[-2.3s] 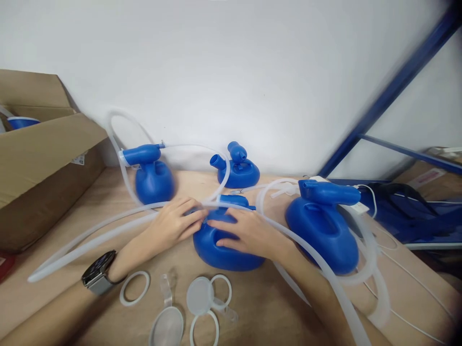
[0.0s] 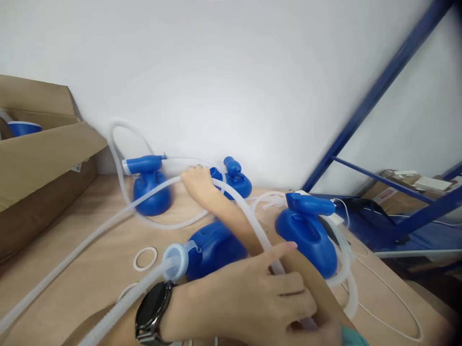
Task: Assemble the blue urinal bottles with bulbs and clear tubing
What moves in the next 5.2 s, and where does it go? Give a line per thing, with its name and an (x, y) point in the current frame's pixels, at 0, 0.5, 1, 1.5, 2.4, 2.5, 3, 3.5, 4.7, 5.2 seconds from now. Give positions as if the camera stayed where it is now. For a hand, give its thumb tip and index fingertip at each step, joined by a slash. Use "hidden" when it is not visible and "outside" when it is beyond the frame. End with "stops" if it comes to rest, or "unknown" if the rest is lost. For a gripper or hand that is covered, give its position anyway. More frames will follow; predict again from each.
blue bulb with hook handle: (226, 211) (223, 212) (266, 180) (280, 170) (274, 185) (276, 186) (273, 201) (273, 185) (276, 195) (276, 189)
clear corrugated tube: (137, 203) (46, 213) (100, 194) (133, 183) (132, 186) (135, 186) (123, 191) (94, 206) (96, 217) (98, 210)
left hand: (303, 316)/(326, 329) (142, 142)/(128, 99) (185, 163)/(194, 158) (215, 189)/(224, 171) (224, 199)/(224, 191) (225, 200)/(227, 192) (225, 191)/(221, 204) (227, 192)/(230, 189) (234, 207)/(228, 208) (234, 203)/(230, 196)
right hand: (190, 175)/(187, 178) (220, 212)/(216, 200) (262, 187)/(262, 166) (285, 167)/(286, 151) (295, 181)/(292, 171) (290, 188)/(296, 171) (278, 213)/(299, 175) (279, 191)/(294, 172) (281, 205)/(304, 178) (287, 194)/(300, 170)

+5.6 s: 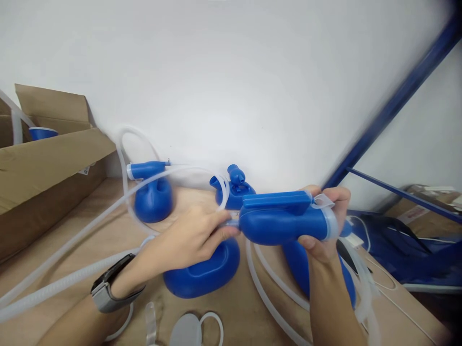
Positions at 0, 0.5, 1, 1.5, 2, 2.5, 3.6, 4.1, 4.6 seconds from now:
blue urinal bottle: (204, 271) (204, 271) (204, 271) (204, 271) (204, 271) (204, 271) (204, 271) (199, 275) (220, 227)
blue bulb with hook handle: (285, 222) (301, 188) (313, 202) (304, 218) (289, 216) (290, 213) (267, 253) (142, 102) (183, 150)
clear corrugated tube: (76, 235) (79, 230) (80, 231) (77, 228) (68, 231) (56, 235) (78, 247) (47, 245) outside
left hand: (235, 228)/(226, 235) (218, 201)/(216, 202) (221, 198)/(228, 213) (237, 206)/(217, 237) (238, 209)/(217, 236) (231, 209)/(223, 235) (221, 232)/(207, 262) (173, 200)/(177, 191) (174, 189)/(150, 189)
right hand: (297, 239)/(322, 206) (312, 191)/(335, 181) (329, 211)/(354, 191) (307, 237)/(352, 219) (295, 233)/(339, 216) (294, 232)/(336, 210) (287, 266)/(325, 246) (211, 276)/(213, 248) (226, 236)/(231, 231)

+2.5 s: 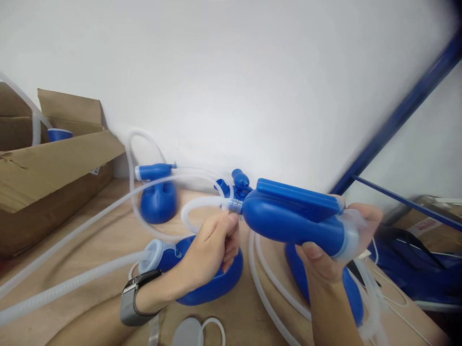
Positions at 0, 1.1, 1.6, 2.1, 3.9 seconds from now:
blue urinal bottle: (215, 279) (215, 279) (212, 287) (234, 236) (339, 196)
blue bulb with hook handle: (296, 219) (272, 256) (159, 111) (192, 154) (442, 184)
clear corrugated tube: (76, 231) (85, 236) (60, 220) (17, 223) (242, 124)
left hand: (237, 213)/(229, 239) (228, 235)/(213, 264) (187, 202)/(188, 194) (185, 191)/(162, 191) (202, 237)/(217, 204)
right hand: (300, 238)/(342, 218) (294, 271)/(332, 252) (214, 280)/(216, 252) (230, 240)/(235, 236) (386, 197)/(382, 218)

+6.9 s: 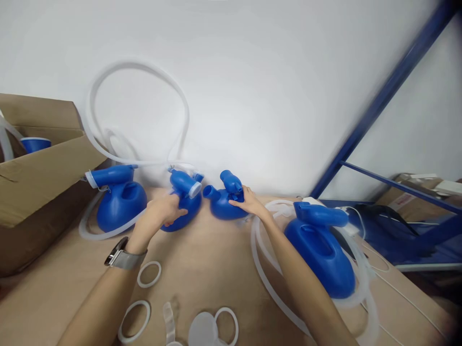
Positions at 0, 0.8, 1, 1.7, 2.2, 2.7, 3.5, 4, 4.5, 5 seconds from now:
blue urinal bottle: (184, 209) (188, 222) stops
blue bulb with hook handle: (185, 183) (194, 193) stops
clear corrugated tube: (123, 64) (113, 78) stops
blue urinal bottle with bulb: (230, 200) (233, 214) (236, 215) (234, 225) (233, 232) (233, 241) (231, 248) (232, 248) (231, 255) (231, 261)
small white ring: (225, 327) hidden hidden (209, 233) (205, 232) hidden hidden (200, 251) (197, 264) (206, 289)
small white ring: (149, 274) (149, 274) (149, 274) (149, 274) (149, 274) hidden hidden hidden (172, 238) (205, 226)
left hand: (186, 210)/(177, 215) (232, 335)/(238, 325) (221, 319)/(230, 309) (213, 242)/(215, 227) (207, 241)/(215, 227) (217, 262)/(219, 253) (215, 297)/(221, 290) (174, 262)/(182, 247) (178, 244)/(181, 230) (211, 224)/(213, 212)
right hand: (230, 201)/(238, 186) (234, 219)/(241, 201) (236, 221)/(243, 201) unknown

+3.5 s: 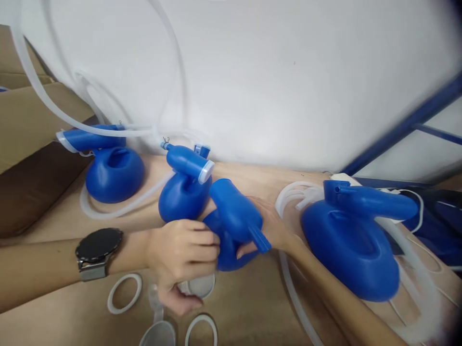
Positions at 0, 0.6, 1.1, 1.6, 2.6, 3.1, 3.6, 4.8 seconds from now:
blue urinal bottle with bulb: (232, 231) (233, 233) (227, 253) (229, 258) (230, 262) (232, 256) (239, 260) (234, 245)
small white ring: hidden (191, 236) (177, 271) (189, 307) (210, 329) (224, 329) (237, 329) (241, 313)
small white ring: hidden hidden (154, 222) (196, 211) (201, 236) hidden hidden (208, 200)
left hand: (202, 298)/(213, 284) (157, 247)/(170, 228) (158, 229)/(169, 209) (200, 210)/(209, 190) (212, 243)/(224, 216) (225, 230)/(243, 226) (213, 227)/(238, 211) (162, 345)/(178, 306)
right hand: (234, 258)/(230, 204) (261, 258)/(240, 194) (234, 239)/(220, 187) (248, 248)/(220, 199) (264, 237)/(234, 203) unknown

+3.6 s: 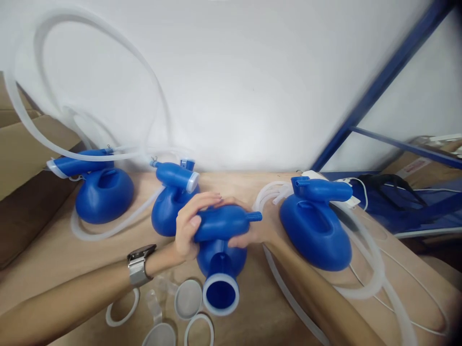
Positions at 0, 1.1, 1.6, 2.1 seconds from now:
blue urinal bottle with bulb: (222, 247) (220, 239) (227, 221) (228, 221)
small white ring: (221, 294) (229, 286) (205, 243) (215, 231)
small white ring: hidden (195, 203) (217, 178) (212, 176)
large white ring: (199, 332) (199, 332) (189, 307) hidden
left hand: (198, 223)/(218, 209) outside/(177, 306) (186, 318)/(198, 304) (209, 256)/(211, 259)
right hand: (227, 249)/(215, 209) (222, 223)/(217, 197) (231, 201)/(235, 191) (221, 203)/(231, 181)

